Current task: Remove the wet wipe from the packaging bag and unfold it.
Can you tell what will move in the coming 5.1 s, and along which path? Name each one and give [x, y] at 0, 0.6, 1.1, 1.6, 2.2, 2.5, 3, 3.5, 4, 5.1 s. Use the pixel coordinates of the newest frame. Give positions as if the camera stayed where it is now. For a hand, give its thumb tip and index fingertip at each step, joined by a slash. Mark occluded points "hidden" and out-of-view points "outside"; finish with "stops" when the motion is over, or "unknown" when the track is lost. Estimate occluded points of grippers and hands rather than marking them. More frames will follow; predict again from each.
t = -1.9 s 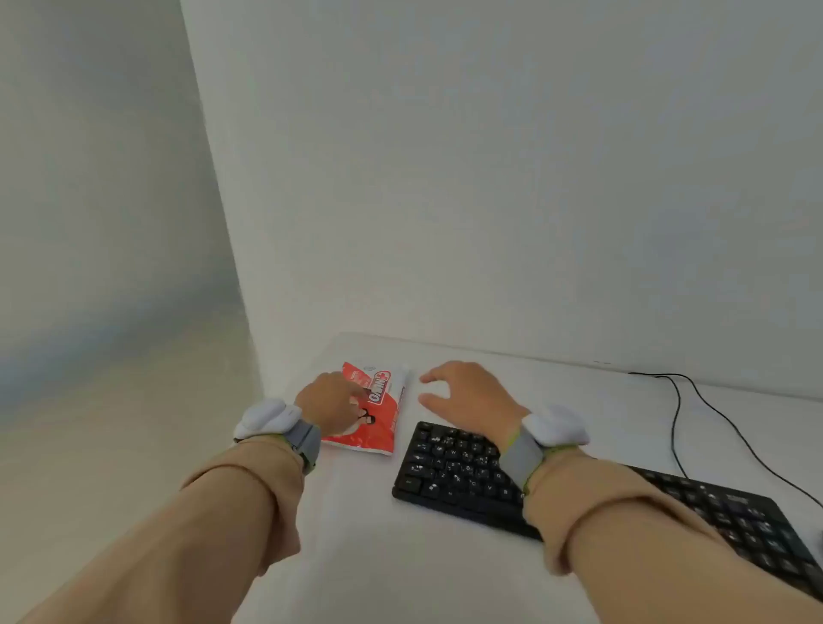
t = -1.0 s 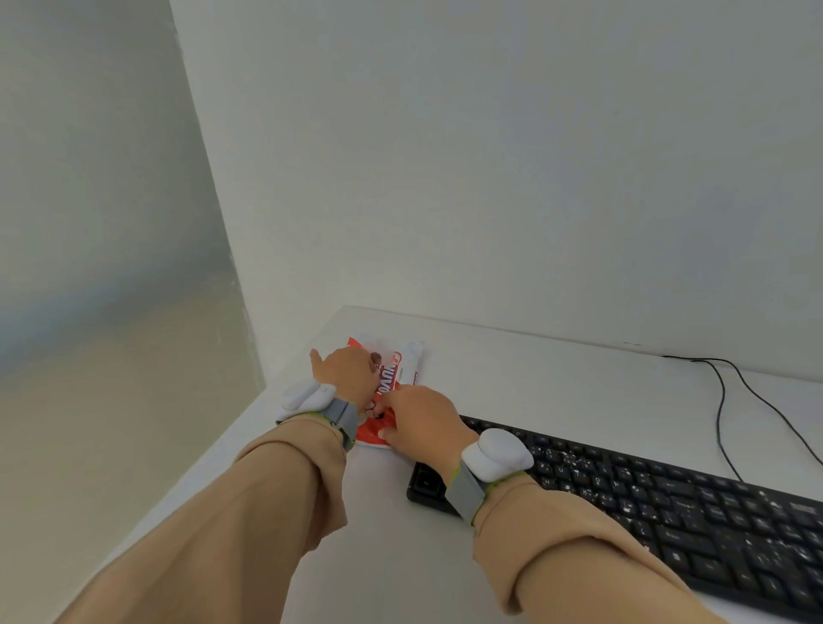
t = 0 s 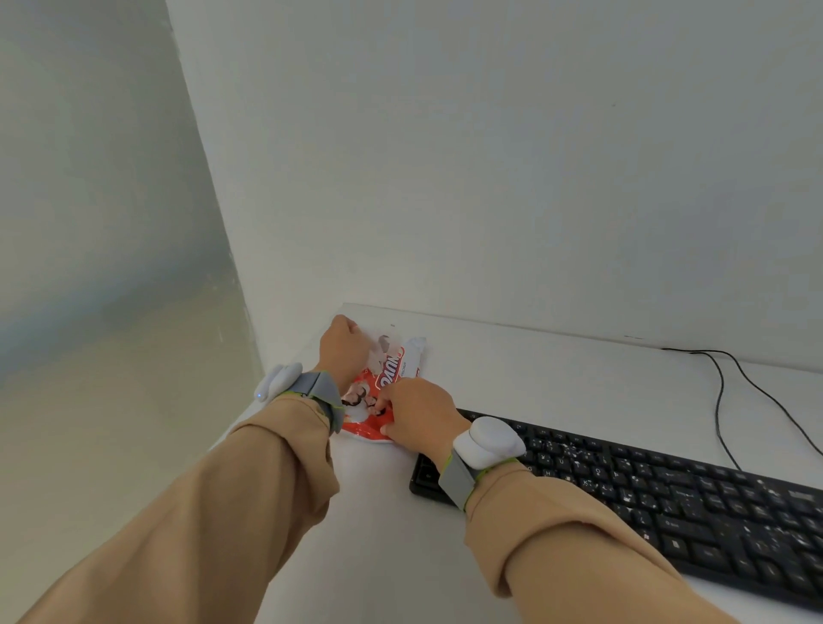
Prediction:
white wet wipe: [373, 342] [372, 308] [393, 321] [423, 339] [488, 354] [521, 369] [550, 361] [565, 360] [579, 362] [584, 366]
red and white wet wipe packet: [379, 387] [373, 389] [391, 409] stops
left hand: [349, 333]/[359, 334] [343, 282]/[350, 280] [360, 280]/[369, 278] [383, 281]/[381, 263] [466, 318]/[471, 303] [483, 340]/[480, 330] [504, 318]/[500, 327] [539, 328]/[507, 306] [572, 368]/[535, 310] [499, 346]/[536, 349]
right hand: [386, 417]/[380, 403] [398, 412]/[390, 408] [410, 388]/[397, 401] [446, 311]/[432, 330] [515, 342]/[516, 306] [554, 339]/[556, 351] [599, 327]/[591, 328] [618, 315]/[616, 314] [629, 296]/[625, 336] [634, 373]/[635, 373]

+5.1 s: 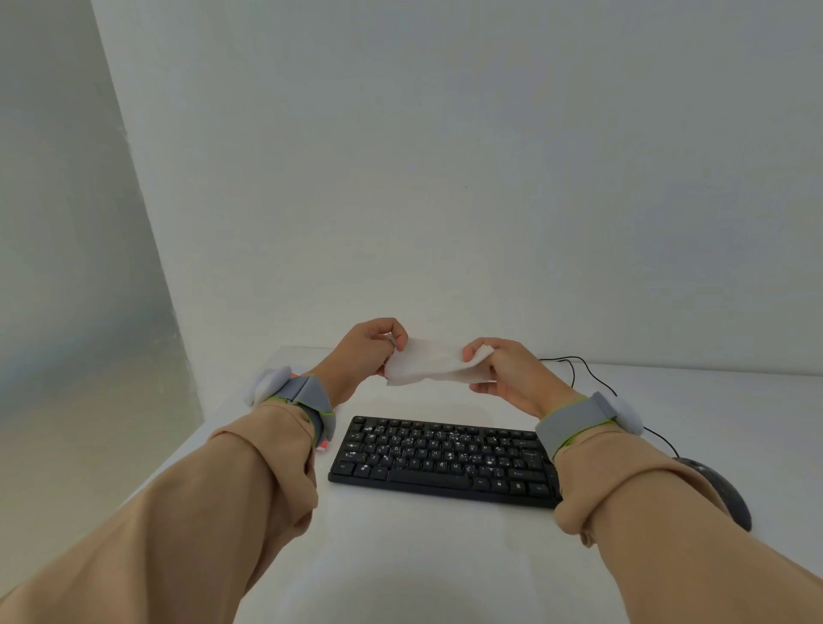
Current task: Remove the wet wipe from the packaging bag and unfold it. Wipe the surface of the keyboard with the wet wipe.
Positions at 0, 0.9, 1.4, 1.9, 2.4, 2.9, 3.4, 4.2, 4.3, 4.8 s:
white wet wipe: [436, 362] [433, 368] [423, 368] [400, 378] [352, 382] [367, 420] [371, 424] [360, 443] [360, 445] [367, 453]
left hand: [381, 355]/[401, 352] [398, 357]/[402, 347] [392, 361]/[409, 366] [391, 356]/[403, 370] [341, 368]/[344, 388] [357, 419]/[362, 414] [362, 438]/[370, 417] [360, 467]/[367, 441] [362, 467]/[367, 442] [366, 478]/[376, 445]
right hand: [472, 365]/[465, 362] [447, 354]/[439, 351] [424, 355]/[409, 352] [408, 364]/[408, 368] [404, 393]/[414, 383] [399, 499]/[421, 417] [396, 498]/[420, 432] [395, 498]/[421, 431] [394, 498]/[420, 434] [397, 498]/[423, 428]

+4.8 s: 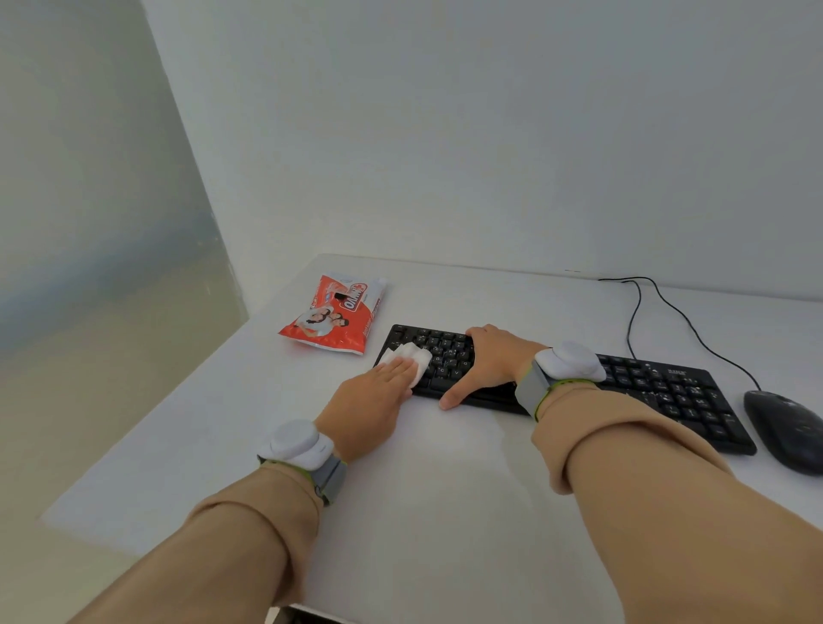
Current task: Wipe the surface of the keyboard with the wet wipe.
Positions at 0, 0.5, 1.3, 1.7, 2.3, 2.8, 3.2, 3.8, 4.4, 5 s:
white wet wipe: [408, 359] [409, 341] [410, 345] [413, 357] [440, 329] [431, 333] [431, 350] [435, 360] [425, 363] [498, 304]
left hand: [406, 382]/[417, 351] [409, 354]/[412, 352] [412, 357]/[419, 350] [402, 344]/[399, 361] [443, 322]/[434, 334] [430, 346]/[437, 337] [434, 365]/[442, 351] [444, 390]/[446, 373] [420, 369]/[413, 342] [422, 402]/[412, 313]
right hand: [437, 404]/[466, 339] [438, 403]/[469, 339] [439, 405]/[464, 339] [438, 402]/[464, 333] [439, 403]/[465, 335] [437, 403]/[464, 344] [437, 403]/[463, 343] [440, 402]/[464, 331] [423, 389]/[411, 367] [507, 304]/[496, 309]

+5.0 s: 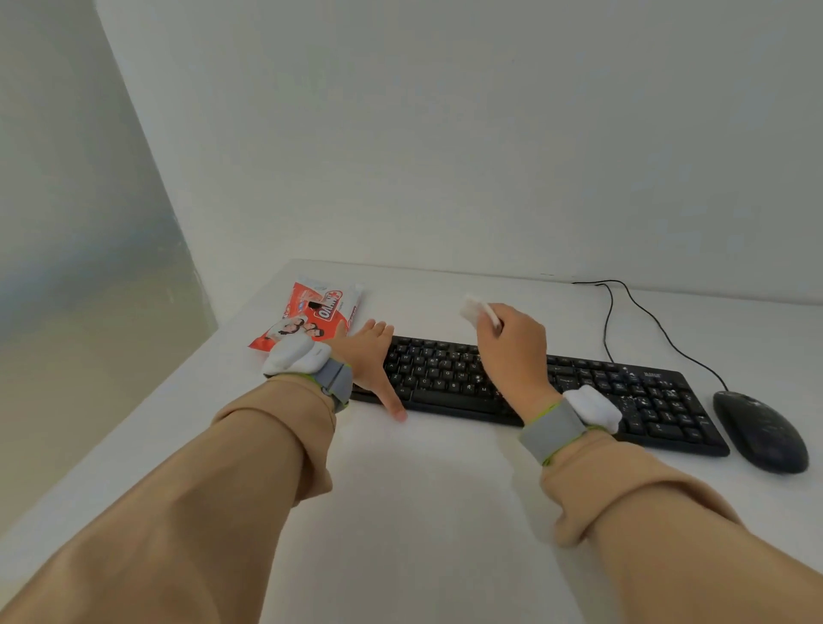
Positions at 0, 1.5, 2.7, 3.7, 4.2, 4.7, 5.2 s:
white wet wipe: [480, 313] [422, 349] [419, 359] [435, 352] [413, 369] [409, 366] [440, 356]
left hand: [404, 415]/[391, 322] [405, 416]/[398, 344] [400, 414]/[398, 339] [401, 414]/[398, 341] [400, 416]/[396, 339] [399, 413]/[399, 334] [400, 418]/[398, 340]
right hand: [488, 313]/[477, 318] [413, 366]/[408, 351] [431, 355]/[413, 374] [440, 367]/[427, 357] [424, 398]/[394, 378] [402, 399]/[383, 380] [424, 379]/[421, 371]

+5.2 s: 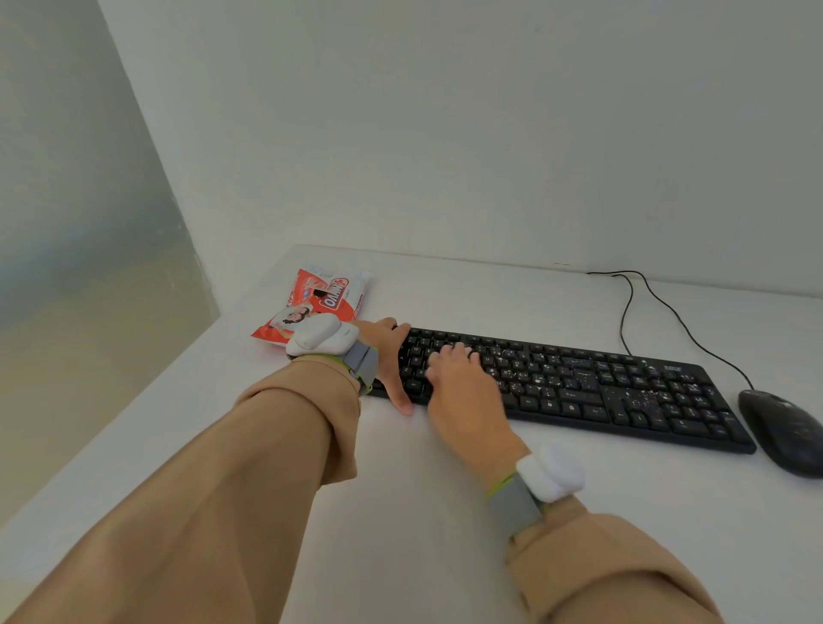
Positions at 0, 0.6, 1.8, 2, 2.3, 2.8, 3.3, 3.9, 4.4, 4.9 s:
white wet wipe: [453, 347] [496, 334] [453, 362] [452, 376] [500, 316] [476, 356] [510, 337] [482, 364] [527, 332] [500, 354]
left hand: [410, 411]/[408, 330] [410, 409]/[410, 325] [411, 408]/[407, 326] [410, 414]/[419, 317] [412, 412]/[419, 333] [413, 407]/[411, 341] [412, 407]/[411, 343] [417, 405]/[411, 339] [413, 407]/[412, 340] [413, 409]/[408, 345]
right hand: [436, 372]/[432, 362] [511, 319]/[493, 321] [488, 378]/[453, 354] [487, 389]/[444, 363] [516, 320]/[498, 308] [508, 380]/[473, 352] [518, 333]/[495, 327] [511, 385]/[476, 359] [546, 330]/[519, 319] [531, 375]/[500, 346]

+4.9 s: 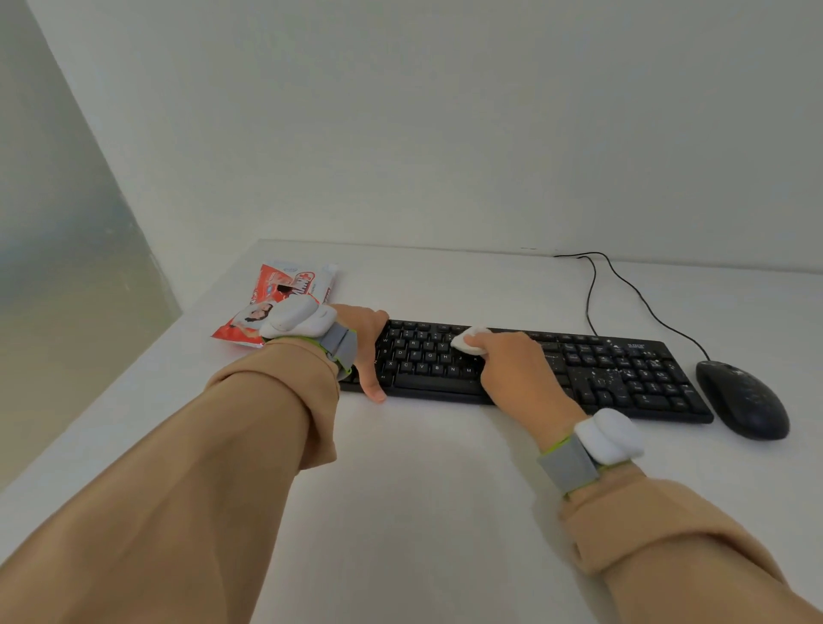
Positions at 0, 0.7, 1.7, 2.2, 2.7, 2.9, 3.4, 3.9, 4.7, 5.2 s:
white wet wipe: [469, 341] [498, 338] [490, 361] [485, 374] [485, 373] [484, 387] [491, 331] [550, 338] [548, 345] [496, 348]
left hand: [383, 402]/[377, 337] [381, 402]/[385, 315] [462, 401]/[444, 338] [461, 403]/[442, 340] [457, 404]/[443, 338] [458, 403]/[442, 339] [458, 401]/[442, 336] [461, 398]/[435, 350] [455, 402]/[431, 349] [462, 410]/[431, 359]
right hand: [500, 360]/[469, 332] [516, 336]/[488, 325] [510, 379]/[489, 356] [516, 393]/[479, 364] [519, 390]/[487, 354] [510, 406]/[476, 373] [524, 345]/[490, 325] [578, 357]/[565, 358] [578, 364]/[543, 339] [520, 379]/[482, 349]

